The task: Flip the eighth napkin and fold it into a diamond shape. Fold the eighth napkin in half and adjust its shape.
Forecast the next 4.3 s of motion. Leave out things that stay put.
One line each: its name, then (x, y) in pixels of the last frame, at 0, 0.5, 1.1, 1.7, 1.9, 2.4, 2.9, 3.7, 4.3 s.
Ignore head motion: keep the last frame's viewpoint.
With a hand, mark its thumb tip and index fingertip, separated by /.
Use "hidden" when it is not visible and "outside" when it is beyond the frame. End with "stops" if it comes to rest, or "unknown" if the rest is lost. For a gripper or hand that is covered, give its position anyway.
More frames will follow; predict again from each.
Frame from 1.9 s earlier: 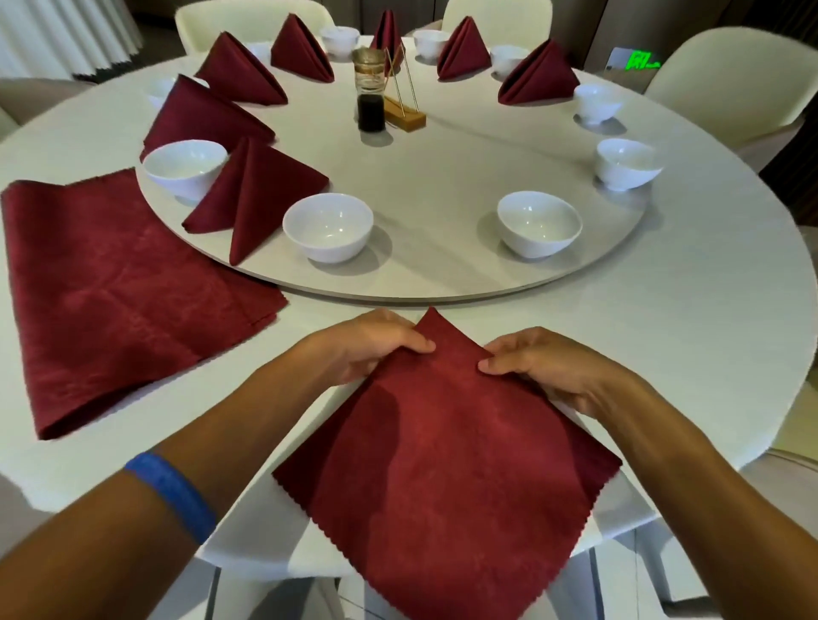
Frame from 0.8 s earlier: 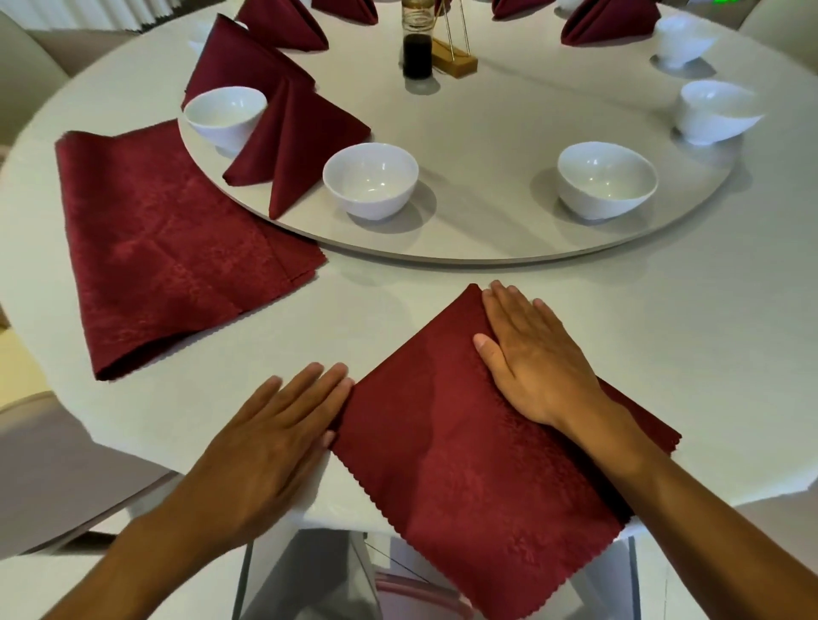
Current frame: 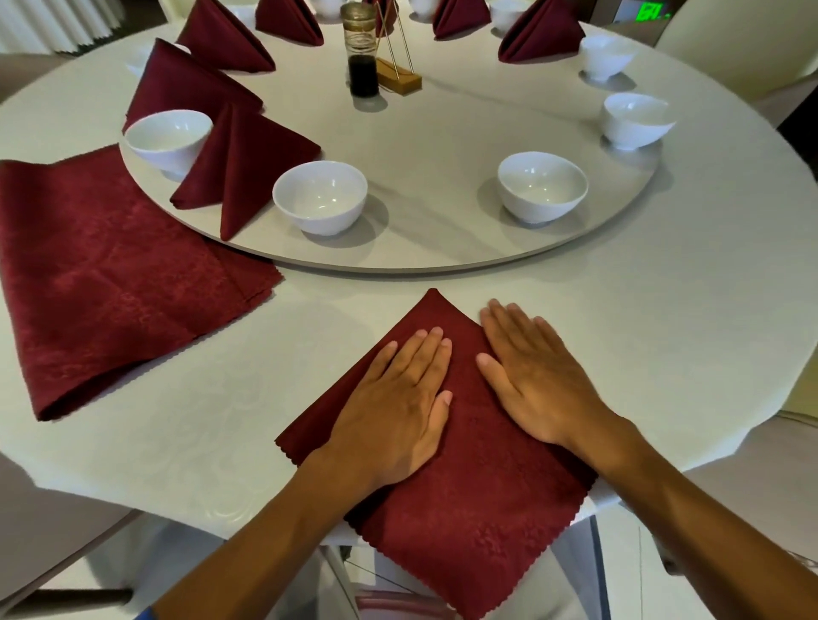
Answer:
dark red cloth napkin: (458, 447) (449, 447) (453, 370) (456, 371) (468, 400) (458, 417) (455, 393) (463, 379) (463, 382)
left hand: (447, 393)/(443, 337) (411, 358)/(383, 317) (382, 297)/(384, 302) (395, 298)/(401, 300) (382, 340)/(401, 326) (367, 441)/(398, 415) (482, 488)/(473, 423) (469, 447)/(474, 374) (370, 380)/(373, 340)
right hand: (500, 362)/(495, 309) (492, 349)/(498, 323) (496, 285)/(498, 303) (498, 289)/(487, 283) (534, 348)/(526, 330) (540, 444)/(513, 420) (491, 455)/(480, 403) (492, 461)/(489, 408) (467, 456)/(476, 405)

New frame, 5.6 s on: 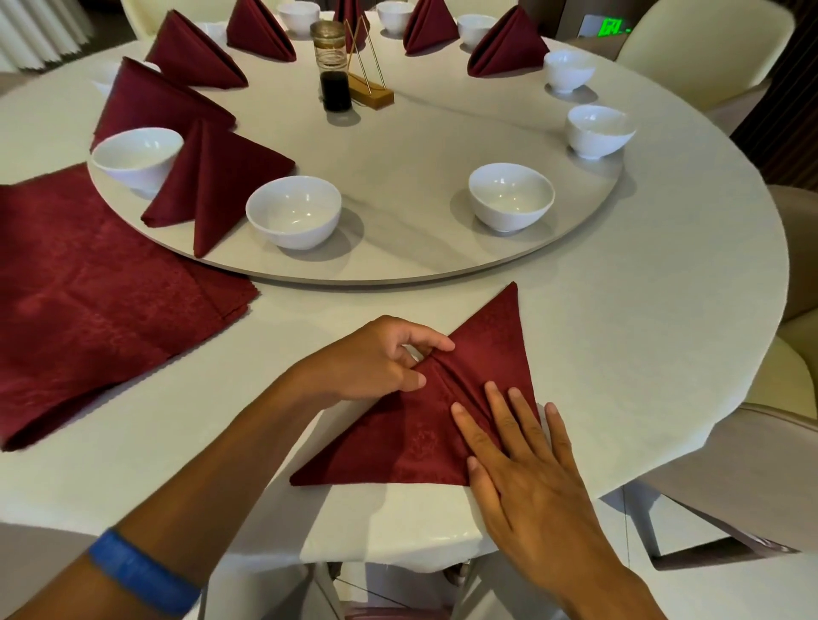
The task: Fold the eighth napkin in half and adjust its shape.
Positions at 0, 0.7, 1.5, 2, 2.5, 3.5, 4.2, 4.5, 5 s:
dark red cloth napkin: (447, 412) (422, 446) (391, 402) (401, 409) (423, 390) (395, 442) (376, 438) (395, 422) (385, 406)
left hand: (421, 378)/(455, 346) (425, 353)/(421, 368) (359, 446)/(360, 429) (361, 457)/(349, 445) (413, 405)/(407, 355) (390, 408)/(380, 397) (413, 404)/(396, 303) (387, 402)/(379, 355) (395, 412)/(395, 366)
right hand: (474, 461)/(461, 406) (456, 353)/(454, 353) (507, 417)/(495, 398) (519, 424)/(517, 407) (445, 408)/(439, 375) (474, 406)/(483, 359) (468, 349)/(440, 335) (434, 365)/(423, 342) (465, 397)/(455, 352)

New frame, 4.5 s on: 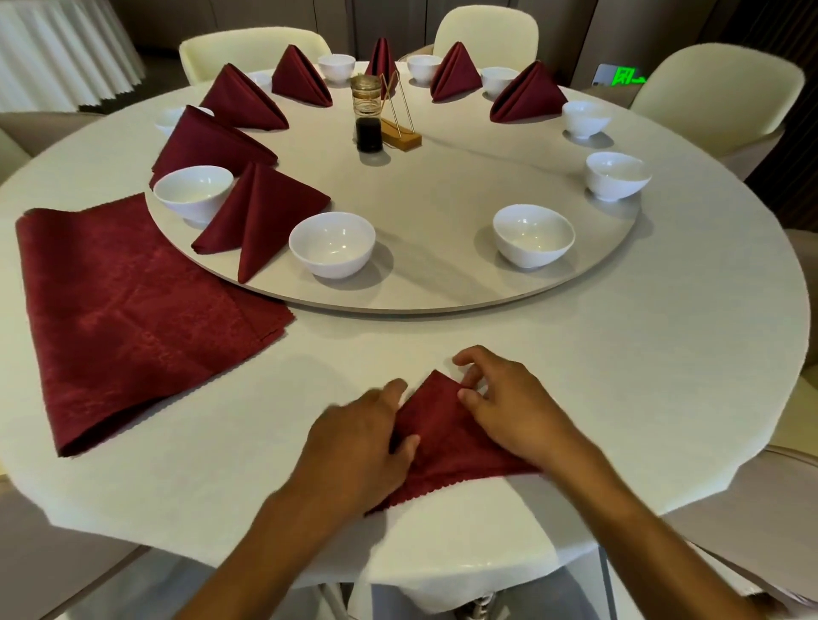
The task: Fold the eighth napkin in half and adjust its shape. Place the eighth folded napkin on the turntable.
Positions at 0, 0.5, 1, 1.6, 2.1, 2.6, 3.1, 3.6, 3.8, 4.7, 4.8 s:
dark red cloth napkin: (447, 441) (447, 440) (452, 441) (452, 283) (425, 240) (422, 233) (251, 211) stops
left hand: (414, 428)/(407, 382) (422, 437)/(422, 393) (422, 435)/(420, 388) (477, 317)/(452, 276) (424, 271)/(417, 269) (408, 275)/(391, 281) (422, 314)/(413, 300) (460, 345)/(449, 314) (421, 347)/(414, 313) (144, 358)/(160, 384) (124, 361)/(141, 395)
right hand: (460, 394)/(450, 371) (490, 426)/(479, 381) (448, 411)/(448, 385) (452, 257)/(469, 254) (426, 245)/(443, 250) (449, 280)/(466, 283) (464, 310)/(471, 296) (550, 347)/(539, 325) (565, 328)/(554, 306) (415, 335)/(429, 293) (406, 336)/(423, 294)

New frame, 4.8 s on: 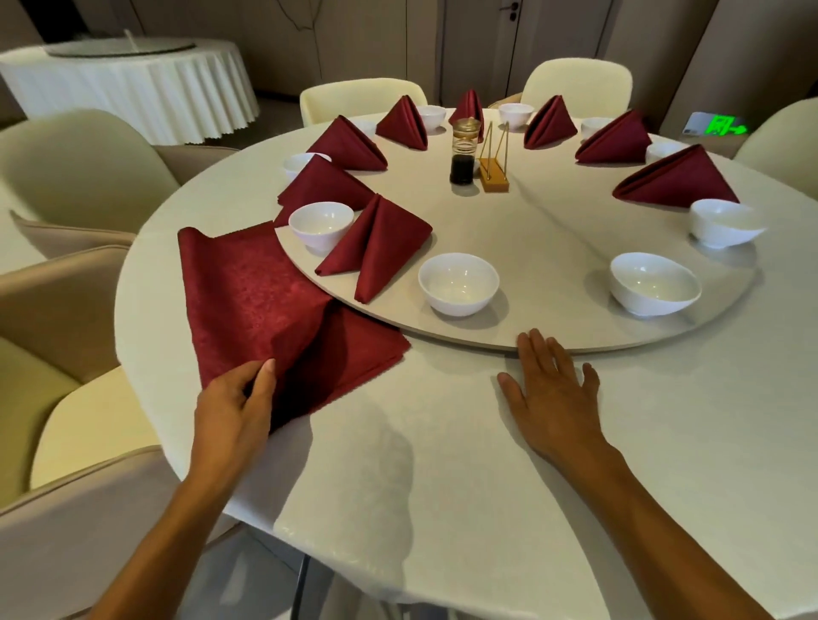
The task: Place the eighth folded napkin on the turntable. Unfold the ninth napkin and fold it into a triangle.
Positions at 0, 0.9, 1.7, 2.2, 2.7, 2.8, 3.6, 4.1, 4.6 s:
dark red cloth napkin: (268, 320) (410, 425) (426, 462) (427, 464) (509, 532) (518, 525) (540, 431) (546, 448) (557, 455)
dark red cloth napkin: hidden (263, 353) (250, 306) (259, 308) stops
left hand: (268, 363)/(276, 395) (477, 460)/(477, 436) (309, 379)/(296, 359) (326, 379)/(309, 358) (438, 424)/(422, 405) (449, 424)/(439, 403) (512, 429)/(500, 389) outside/(472, 532) (439, 431)/(421, 428)
right hand: (507, 372)/(524, 333) (490, 586)/(439, 556) (603, 567)/(561, 545) (599, 482)/(567, 479) (604, 422)/(622, 417) (586, 412)/(602, 397) (595, 368)/(592, 336) outside/(643, 558) (727, 446)/(723, 463)

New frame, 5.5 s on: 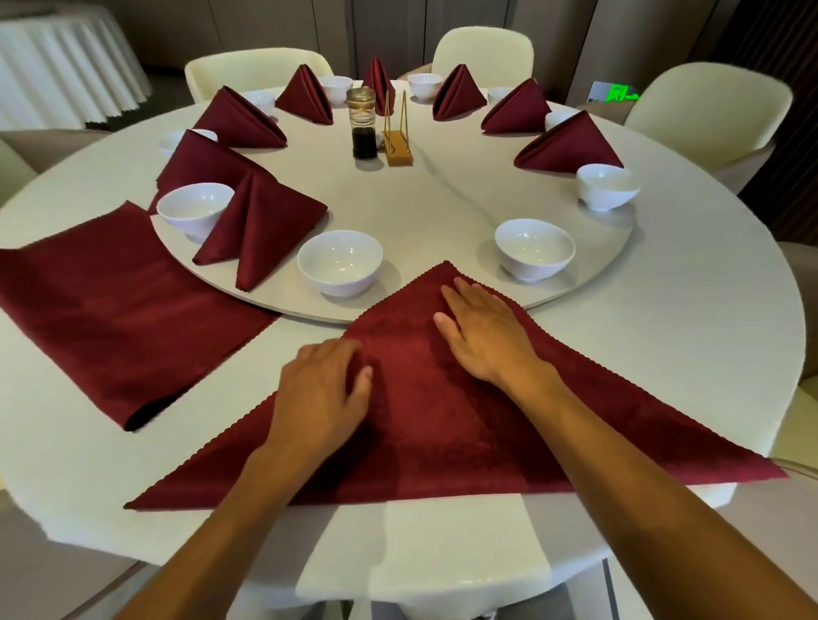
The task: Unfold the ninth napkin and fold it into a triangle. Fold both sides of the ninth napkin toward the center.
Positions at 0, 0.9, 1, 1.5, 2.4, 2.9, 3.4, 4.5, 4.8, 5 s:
dark red cloth napkin: (441, 403) (432, 396) (432, 397) (428, 390) (447, 390) (449, 390) (447, 384) (481, 384) (494, 391) (492, 393)
left hand: (369, 365)/(359, 350) (353, 332)/(357, 321) (353, 330)/(355, 321) (347, 326)/(354, 318) (446, 471)/(442, 429) (452, 478)/(447, 430) (383, 484)/(386, 425) (406, 245)/(408, 243) (347, 344)/(343, 328) (341, 362)/(336, 343)
right hand: (440, 315)/(445, 287) (440, 294)/(445, 270) (441, 293)/(448, 267) (458, 319)/(464, 291) (651, 443)/(659, 403) (636, 437)/(647, 393) (467, 470)/(480, 430) (436, 450)/(446, 419) (447, 442)/(451, 436) (447, 441)/(446, 440)

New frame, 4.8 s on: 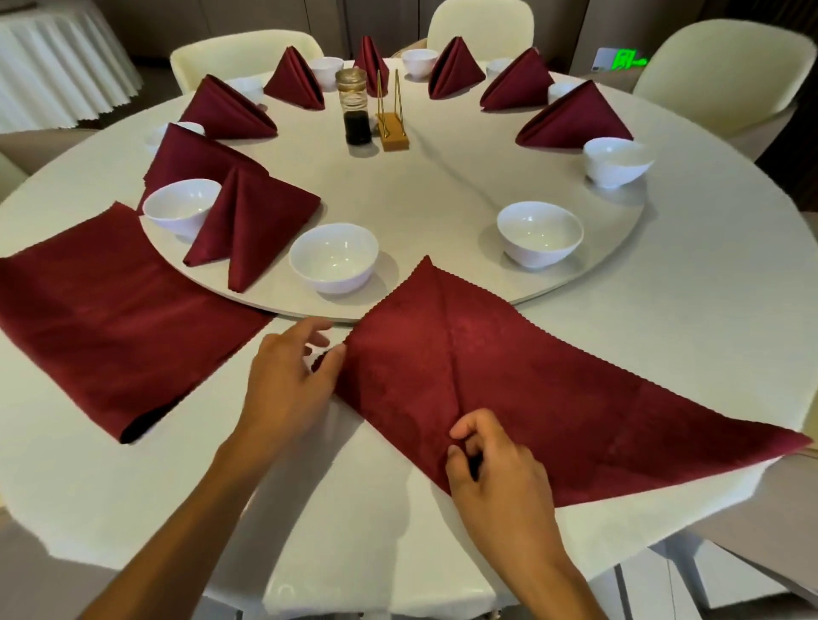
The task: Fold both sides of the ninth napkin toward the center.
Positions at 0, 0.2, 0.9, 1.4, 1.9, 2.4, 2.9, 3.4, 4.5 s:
dark red cloth napkin: (498, 390) (497, 391) (499, 388) (500, 388) (488, 383) (485, 380) (482, 387) (465, 366) (446, 361)
left hand: (343, 346)/(338, 328) (338, 364)/(333, 344) (388, 408)/(387, 400) (360, 432)/(352, 383) (368, 424)/(349, 394) (469, 486)/(457, 430) (486, 508)/(461, 436) (495, 513)/(487, 429) (487, 512)/(466, 476)
right hand: (451, 446)/(455, 440) (451, 444)/(450, 444) (460, 484)/(465, 455) (458, 483)/(465, 455) (459, 480)/(464, 449) (501, 498)/(474, 454) (779, 425)/(769, 407) (514, 248)/(514, 248) (479, 470)/(470, 427)

